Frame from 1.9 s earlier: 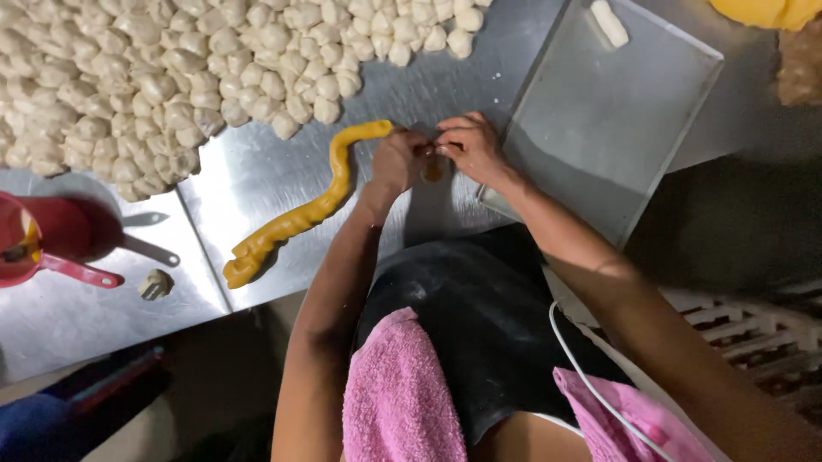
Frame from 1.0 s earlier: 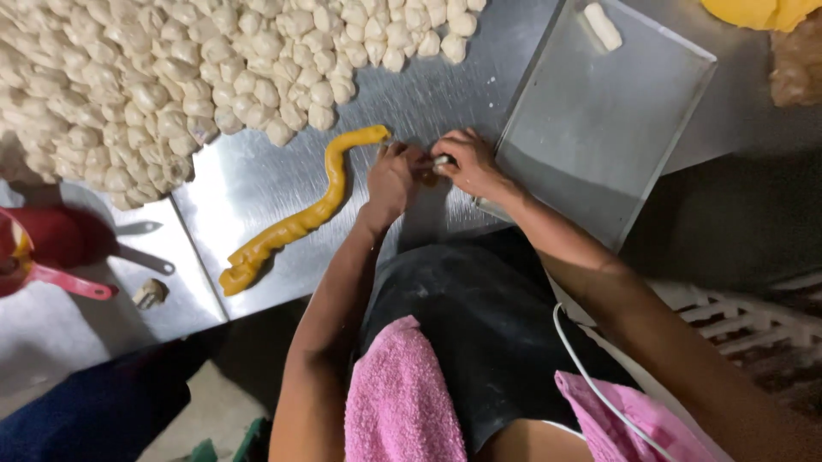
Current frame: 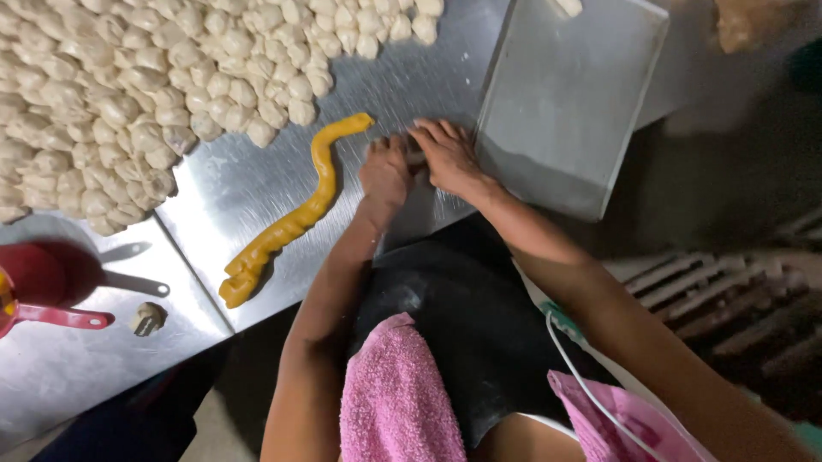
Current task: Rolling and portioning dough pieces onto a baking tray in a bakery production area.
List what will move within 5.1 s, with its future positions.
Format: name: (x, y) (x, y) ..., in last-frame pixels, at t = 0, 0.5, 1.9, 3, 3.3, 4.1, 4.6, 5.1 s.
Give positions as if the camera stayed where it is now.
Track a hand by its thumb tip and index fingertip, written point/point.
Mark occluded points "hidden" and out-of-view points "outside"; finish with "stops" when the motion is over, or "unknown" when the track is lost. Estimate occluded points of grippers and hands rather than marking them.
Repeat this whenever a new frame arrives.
white dough piece: (415, 157) (434, 152) (647, 30) outside stops
white dough piece: hidden hidden hidden hidden hidden (298, 198) (377, 150) (397, 152)
yellow filling rope: (303, 217) (303, 217) (303, 217) (270, 218) (281, 215) (258, 218) stops
left hand: (417, 168)/(406, 147) (332, 245)/(319, 244) (371, 190)/(362, 194) (241, 147)/(228, 135) (172, 81)/(141, 78) (292, 200)/(289, 188) (380, 163)/(377, 144) (392, 150)/(386, 149)
right hand: (433, 164)/(414, 138) (412, 173)/(429, 119) (624, 45)/(615, 39) (336, 141)/(324, 125) (361, 143)/(360, 126) (378, 136)/(374, 131) (399, 156)/(389, 144) (410, 148)/(402, 133)

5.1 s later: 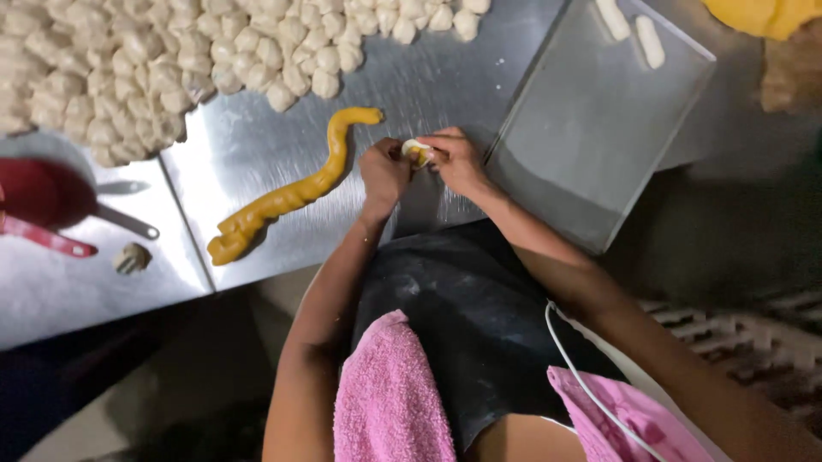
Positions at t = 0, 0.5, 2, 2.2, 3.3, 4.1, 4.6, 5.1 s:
white dough piece: (416, 153) (399, 137) (400, 158) (405, 161) (416, 146) (422, 151) (413, 140) (419, 157)
left hand: (414, 150)/(408, 148) (406, 151)/(404, 140) (411, 154)/(398, 141) (412, 156)/(399, 147) (417, 154)/(411, 139) (429, 159)/(418, 141) (349, 210)/(332, 206) (340, 199)/(326, 198)
right hand: (428, 152)/(424, 136) (414, 138)/(415, 137) (423, 147)/(413, 134) (424, 155)/(416, 139) (438, 148)/(425, 134) (448, 156)/(432, 135) (411, 154)/(433, 94) (437, 167)/(435, 144)

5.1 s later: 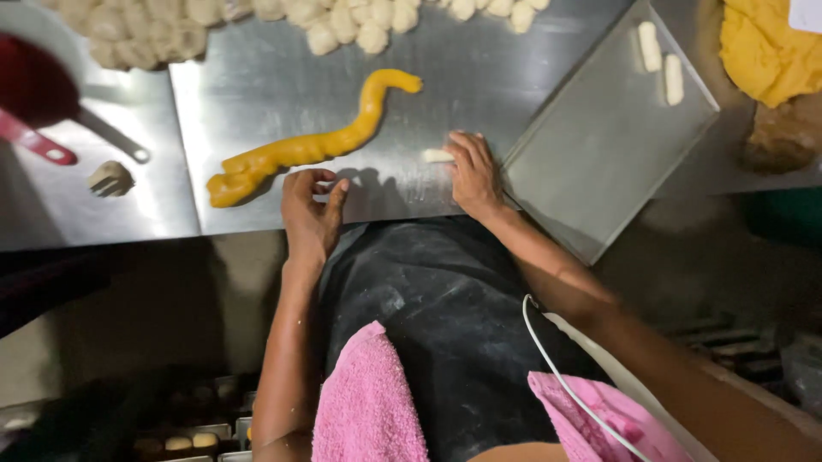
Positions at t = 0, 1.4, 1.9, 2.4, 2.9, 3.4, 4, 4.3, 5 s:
white dough piece: (441, 155) (742, 101) (704, 94) stops
white dough piece: hidden hidden hidden (285, 135) (276, 140) (277, 160) (323, 132) (396, 105) (429, 123)
yellow filling rope: (321, 145) (321, 145) (321, 145) (321, 145) (321, 145) (242, 166) (307, 137) stops
left hand: (346, 182)/(330, 178) (377, 142)/(363, 133) (271, 38)/(266, 23) (270, 135)/(274, 118) (279, 166)/(268, 132) (281, 168)/(270, 141) (322, 132)/(322, 117) (403, 118)/(402, 96) (424, 126)/(412, 120)
right hand: (445, 165)/(448, 142) (680, 123)/(708, 105) (467, 133)/(477, 110) (357, 74)/(358, 49) (296, 98)/(284, 79) (383, 89)/(386, 69) (413, 83)/(411, 74) (429, 122)/(427, 99) (437, 128)/(437, 115)

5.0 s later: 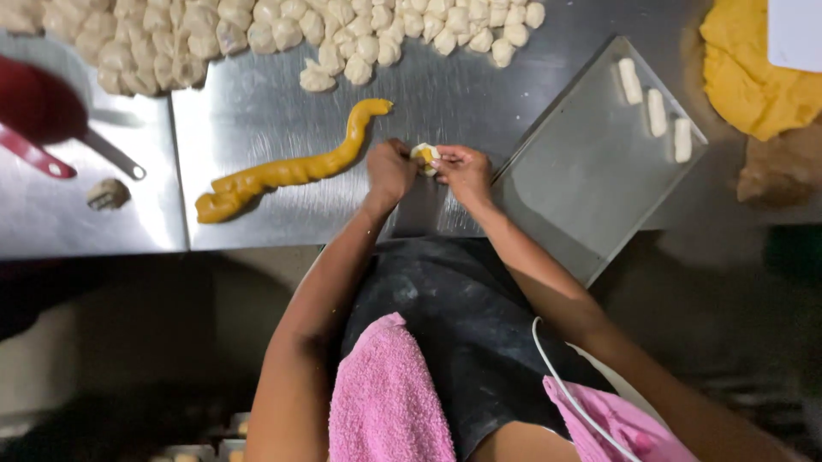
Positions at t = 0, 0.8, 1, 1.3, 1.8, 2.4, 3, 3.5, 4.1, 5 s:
white dough piece: (425, 158) (443, 158) (445, 157) (435, 165) (427, 159) (431, 165) (434, 157) (429, 161) (434, 170) (521, 128)
left hand: (421, 160)/(410, 155) (420, 184)/(420, 165) (416, 184)/(412, 170) (417, 176)/(417, 162) (427, 159)/(414, 145) (431, 169)/(417, 148) (434, 170)/(421, 150) (427, 169)/(419, 152) (369, 188)/(354, 176) (387, 168)/(374, 166)
right hand: (432, 162)/(433, 150) (413, 118)/(422, 78) (409, 124)/(418, 73) (412, 144)/(412, 107) (439, 156)/(434, 144) (444, 161)/(434, 144) (443, 163)/(435, 151) (448, 164)/(435, 148) (426, 207)/(435, 162) (527, 139)/(518, 126)

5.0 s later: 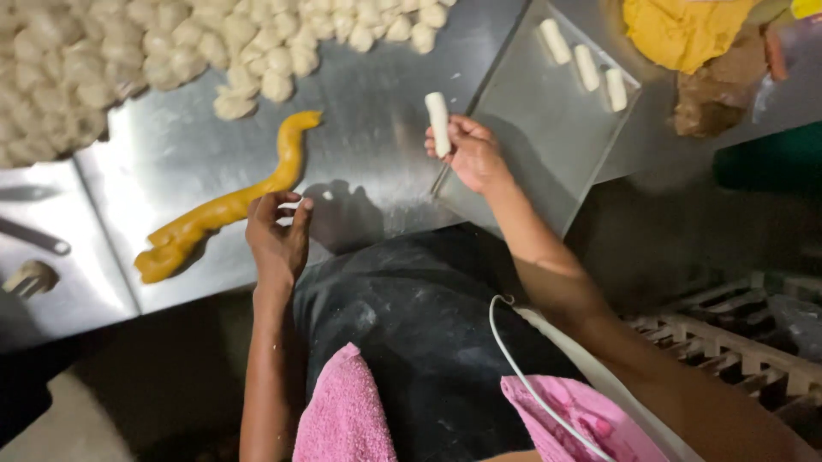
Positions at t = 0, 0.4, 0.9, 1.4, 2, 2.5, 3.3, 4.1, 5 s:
white dough piece: (438, 123) (517, 81) (490, 85) stops
white dough piece: (234, 104) (234, 104) (234, 104) (188, 224) (195, 224) (292, 173) (280, 165) (303, 176) (308, 178)
yellow filling rope: (242, 203) (242, 203) (242, 203) (234, 208) (181, 229) stops
left hand: (308, 202)/(295, 202) (322, 213)/(311, 213) (211, 152)/(193, 141) (209, 220)/(178, 217) (204, 221)/(204, 213) (295, 178)/(297, 166) (277, 206)/(280, 180) (301, 173)/(297, 166) (302, 182)/(294, 166)
right hand: (450, 131)/(439, 119) (519, 85)/(523, 72) (472, 105)/(478, 88) (268, 152)/(256, 131) (293, 149)/(288, 135) (307, 174)/(300, 157) (282, 160)/(280, 151) (316, 169)/(312, 162) (318, 180)/(303, 162)

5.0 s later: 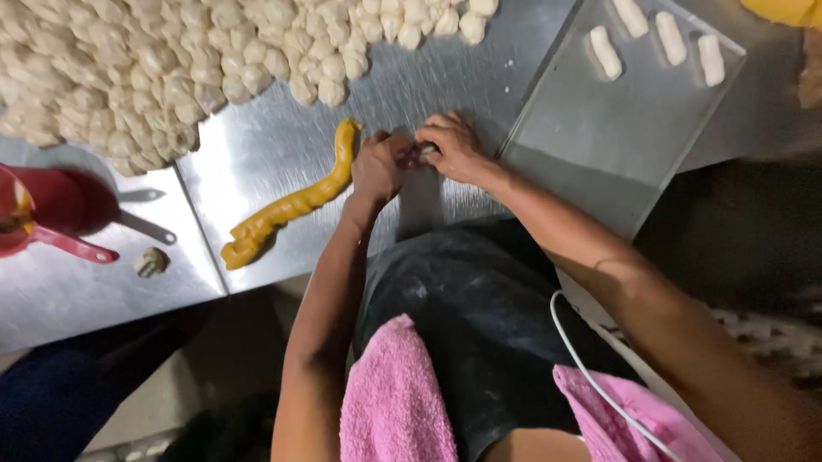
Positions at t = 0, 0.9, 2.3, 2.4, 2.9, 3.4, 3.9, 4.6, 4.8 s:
white dough piece: (423, 151) (422, 145) (664, 97) (684, 89) (700, 70) (718, 51) (691, 18) stops
white dough piece: hidden hidden hidden hidden hidden hidden hidden (324, 49) (319, 133)
yellow filling rope: (302, 201) (302, 201) (302, 201) (302, 201) (302, 201) (302, 201) (302, 201) (302, 201) (362, 175)
left hand: (416, 155)/(409, 140) (424, 159)/(413, 137) (420, 184)/(405, 183) (431, 182)/(415, 181) (450, 179)/(433, 179) (439, 185)/(424, 185) (304, 144)/(292, 137) (325, 63)/(313, 63) (312, 141)/(302, 125)
right hand: (430, 153)/(417, 136) (438, 160)/(422, 133) (642, 103)/(634, 92) (655, 96)/(662, 82) (641, 58)/(658, 48) (675, 76)/(690, 66) (605, 85)/(618, 68) (433, 102)/(424, 83) (410, 112)/(379, 101)

